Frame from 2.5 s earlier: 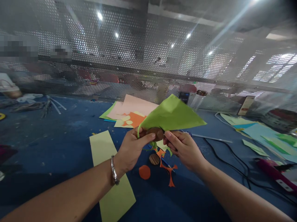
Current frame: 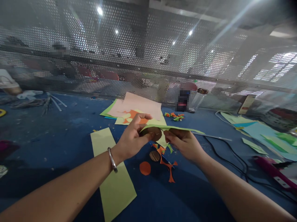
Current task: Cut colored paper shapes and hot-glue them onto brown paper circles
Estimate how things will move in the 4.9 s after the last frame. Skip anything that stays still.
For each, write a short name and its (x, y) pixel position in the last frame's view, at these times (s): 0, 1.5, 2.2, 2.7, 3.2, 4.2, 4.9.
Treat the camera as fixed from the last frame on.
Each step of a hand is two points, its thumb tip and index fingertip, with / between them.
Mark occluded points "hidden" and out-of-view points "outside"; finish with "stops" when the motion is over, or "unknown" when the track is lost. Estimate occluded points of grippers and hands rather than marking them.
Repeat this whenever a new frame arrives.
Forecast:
green paper sheet: (171, 128) (176, 136) (178, 137) (178, 136) (175, 133) hidden (163, 151)
brown cardboard circle: (153, 133) (153, 143) (154, 145) (154, 144) (155, 144) hidden (157, 137)
left hand: (158, 135)/(152, 120) (161, 145)/(159, 125) (159, 147)/(159, 126) (160, 145)/(159, 125) (162, 146)/(161, 127) unknown
right hand: (165, 132)/(168, 142) (167, 139)/(163, 139) (168, 143)/(163, 139) (167, 142)/(162, 140) (165, 142)/(163, 144) (164, 136)/(170, 144) (161, 139)/(164, 139)

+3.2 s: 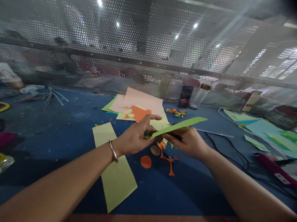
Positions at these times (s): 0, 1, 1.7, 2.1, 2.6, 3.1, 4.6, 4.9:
green paper sheet: (176, 126) hidden (164, 144) stops
brown cardboard circle: (156, 138) hidden (158, 131) (164, 124) (157, 121) (151, 118) (159, 128) (159, 128)
small thread snips: hidden hidden (171, 127) (180, 121) (174, 120) (167, 120) (166, 124) (167, 124)
jagged green paper trimming: hidden hidden hidden hidden (147, 117) (141, 113) (153, 119) (154, 117)
right hand: (165, 136)/(164, 138) (165, 130)/(171, 138) (162, 133)/(165, 133) (169, 126)/(171, 126) (166, 125)/(168, 127) (166, 121)/(163, 128) (167, 127)/(170, 137) (169, 126)/(170, 137)

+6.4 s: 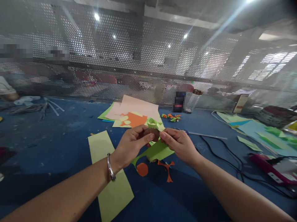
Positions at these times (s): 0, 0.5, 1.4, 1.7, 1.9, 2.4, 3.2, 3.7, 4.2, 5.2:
jagged green paper trimming: (153, 123) (154, 124) (157, 125) (157, 124) (157, 124) (159, 124) (160, 127) (160, 128) (160, 129) hidden
left hand: (157, 135)/(156, 136) (156, 136)/(157, 136) (157, 136)/(158, 135) (157, 137)/(159, 135) (158, 137)/(159, 135) (157, 138)/(160, 137) (157, 140)/(158, 139) (155, 141)/(156, 141) (156, 142)/(157, 142) (153, 141)/(154, 142)
right hand: (160, 132)/(165, 144) (161, 133)/(166, 144) (161, 134)/(166, 145) (161, 134)/(167, 144) (161, 134)/(168, 144) (161, 134)/(171, 144) (161, 136)/(174, 145) (161, 137)/(174, 146) (160, 138)/(170, 146) (161, 137)/(168, 145)

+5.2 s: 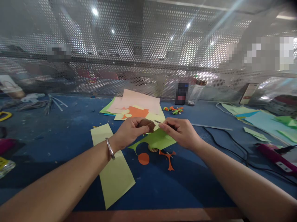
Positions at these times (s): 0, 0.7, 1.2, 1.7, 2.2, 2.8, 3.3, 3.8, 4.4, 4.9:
green paper sheet: (159, 139) (159, 139) (164, 125) (129, 106) (127, 115) (125, 117) stops
brown cardboard circle: (147, 126) (132, 144) (132, 144) (132, 144) (132, 144) (132, 144) (132, 142) (130, 133) hidden hidden
small thread snips: (160, 123) (167, 120) (167, 121) (167, 121) (163, 136) (162, 136) (163, 137) (163, 137) (163, 137) (161, 139)
green paper circle: hidden hidden hidden hidden hidden hidden hidden (131, 142) (135, 135) (146, 126)
left hand: (152, 129)/(153, 130) (142, 128)/(140, 128) (150, 122)/(150, 122) (122, 113)/(119, 108) (120, 117)/(116, 105) (133, 122)/(136, 124) (136, 148)/(134, 139) (133, 134)/(132, 131) (136, 139)/(136, 134) (153, 130)/(150, 130)
right hand: (160, 125)/(167, 134) (163, 121)/(170, 128) (177, 110)/(177, 117) (163, 122)/(170, 126) (160, 139)/(165, 136) (160, 139)/(165, 137) (161, 140)/(165, 137) (161, 140)/(165, 137) (161, 140)/(166, 137) (161, 138)/(165, 134)

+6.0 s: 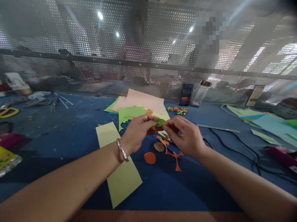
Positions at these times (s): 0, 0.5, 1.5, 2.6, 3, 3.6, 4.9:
green paper circle: (159, 122) (161, 123) (162, 122) (162, 126) (162, 129) (161, 126) (163, 125)
left hand: (160, 122)/(161, 121) (168, 125)/(165, 123) (166, 124)/(164, 127) (161, 129)/(159, 131) (161, 133)/(158, 133) (164, 126)/(159, 128) (167, 128)/(161, 128)
right hand: (167, 126)/(166, 129) (167, 125)/(168, 128) (166, 124)/(168, 129) (164, 131)/(166, 134) (169, 133)/(171, 135) (166, 132)/(161, 131) (165, 128)/(167, 128)

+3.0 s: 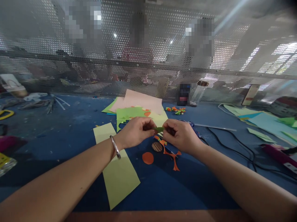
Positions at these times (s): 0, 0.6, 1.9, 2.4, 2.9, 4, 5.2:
green paper circle: (159, 129) (158, 126) (161, 125) (160, 126) (159, 127) (158, 143) (151, 141)
orange paper circle: (148, 158) (148, 158) (148, 158) (148, 158) (148, 158) (150, 160) (154, 125)
left hand: (159, 133)/(155, 133) (162, 126)/(157, 128) (164, 128)/(159, 128) (164, 129)/(159, 128) (166, 131)/(160, 134) (152, 165)/(150, 159) (160, 126)/(155, 124)
right hand: (166, 133)/(168, 135) (163, 132)/(158, 131) (163, 128)/(164, 129) (161, 128)/(162, 129) (162, 127)/(163, 129) (160, 142)/(160, 143) (162, 130)/(158, 126)

